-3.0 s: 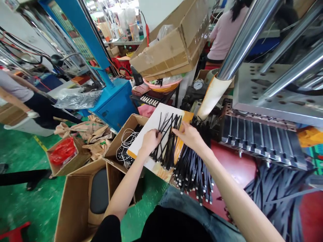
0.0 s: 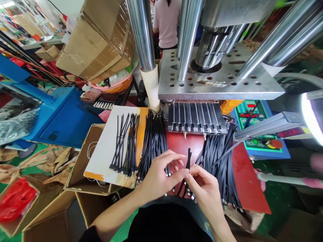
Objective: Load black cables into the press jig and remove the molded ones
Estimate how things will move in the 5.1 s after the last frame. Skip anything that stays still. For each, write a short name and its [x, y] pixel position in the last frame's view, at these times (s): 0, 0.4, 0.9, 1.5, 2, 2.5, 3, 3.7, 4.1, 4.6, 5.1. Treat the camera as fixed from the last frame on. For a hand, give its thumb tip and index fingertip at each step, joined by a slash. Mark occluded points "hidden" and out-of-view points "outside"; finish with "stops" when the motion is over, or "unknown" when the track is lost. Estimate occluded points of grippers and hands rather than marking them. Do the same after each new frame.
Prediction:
pair of flat black cables: [185, 173] [188, 172] [178, 172] [172, 117] stops
pair of flat black cables: hidden hidden hidden hidden hidden hidden hidden hidden [187, 194] [195, 184] [196, 183]
left hand: [188, 172]/[188, 166] [190, 159]/[193, 166] [187, 157]/[187, 164] [170, 118]/[174, 112] [177, 138]/[180, 126] [180, 124]/[178, 112] [163, 131]/[159, 129] [154, 151]/[151, 161] [195, 187]/[187, 197] [194, 185]/[194, 177] [202, 174]/[201, 179]
right hand: [182, 171]/[187, 185] [190, 171]/[185, 169] [173, 176]/[180, 189] [171, 113]/[181, 123] [172, 113]/[177, 117] [186, 114]/[180, 108] [198, 141]/[203, 140] [216, 173]/[218, 179] [187, 208]/[192, 221] [182, 182]/[183, 194] [203, 184]/[190, 178]

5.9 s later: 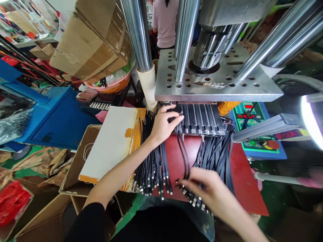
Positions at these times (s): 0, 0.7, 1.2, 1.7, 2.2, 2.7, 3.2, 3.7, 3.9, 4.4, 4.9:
pair of flat black cables: [183, 151] [183, 120] stops
pair of flat black cables: hidden hidden hidden hidden hidden hidden [188, 171] [199, 179] [193, 178] [187, 183] [197, 123]
left hand: [181, 116]/[181, 119] [179, 132]/[186, 128] [187, 141]/[188, 126] [186, 107]/[185, 107] [152, 150]/[150, 153] [161, 151]/[158, 147] [201, 179]/[190, 185] [205, 196]/[192, 205] [193, 180]/[191, 177] [205, 177]/[194, 187] [190, 107]/[188, 113]
right hand: [179, 175]/[186, 188] [181, 112]/[184, 119] [189, 113]/[187, 111] [190, 100]/[184, 100] [200, 165]/[205, 171] [207, 167]/[215, 179] [217, 166]/[214, 174] [192, 185]/[192, 196] [185, 178]/[188, 195] [185, 178]/[187, 192] [204, 135]/[213, 146]

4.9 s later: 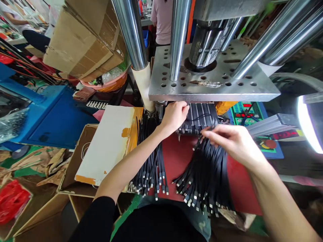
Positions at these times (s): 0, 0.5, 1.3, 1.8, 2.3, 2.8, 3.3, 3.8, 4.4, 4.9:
pair of flat black cables: [193, 124] [191, 119] [193, 118] [191, 120] [190, 117] stops
pair of flat black cables: hidden hidden hidden hidden hidden [180, 167] [192, 188] [189, 184] [191, 175] [203, 116]
left hand: [187, 107]/[185, 113] [190, 137]/[193, 129] [197, 122]/[197, 110] [194, 102]/[191, 105] [156, 155]/[154, 160] [193, 174]/[189, 184] [198, 209]/[193, 215] [222, 187]/[205, 192] [232, 162]/[205, 163] [202, 110]/[199, 107]
right hand: [200, 136]/[210, 147] [193, 110]/[199, 119] [209, 117]/[198, 111] [202, 102]/[194, 100] [196, 168]/[201, 175] [202, 181]/[202, 193] [203, 180]/[201, 193] [194, 186]/[191, 196] [185, 187]/[186, 202] [215, 120]/[223, 132]

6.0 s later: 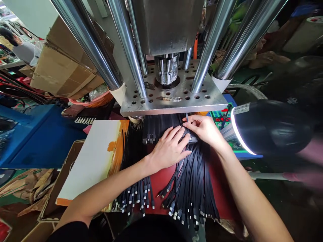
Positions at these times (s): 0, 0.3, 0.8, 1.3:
left hand: [190, 152]/[188, 137] [192, 141]/[186, 125] [183, 114]/[184, 112] [135, 208]/[138, 215]
right hand: [182, 122]/[184, 124] [197, 132]/[186, 125] [187, 109]/[180, 100] [205, 223]/[210, 232]

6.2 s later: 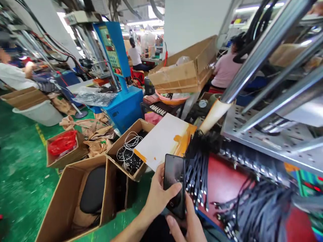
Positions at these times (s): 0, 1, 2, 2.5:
black smartphone: [175, 185] [200, 221] [200, 212] [204, 208]
left hand: [180, 183]/[172, 163] [186, 203]/[190, 190] [192, 196]/[191, 182] [196, 194]/[194, 182]

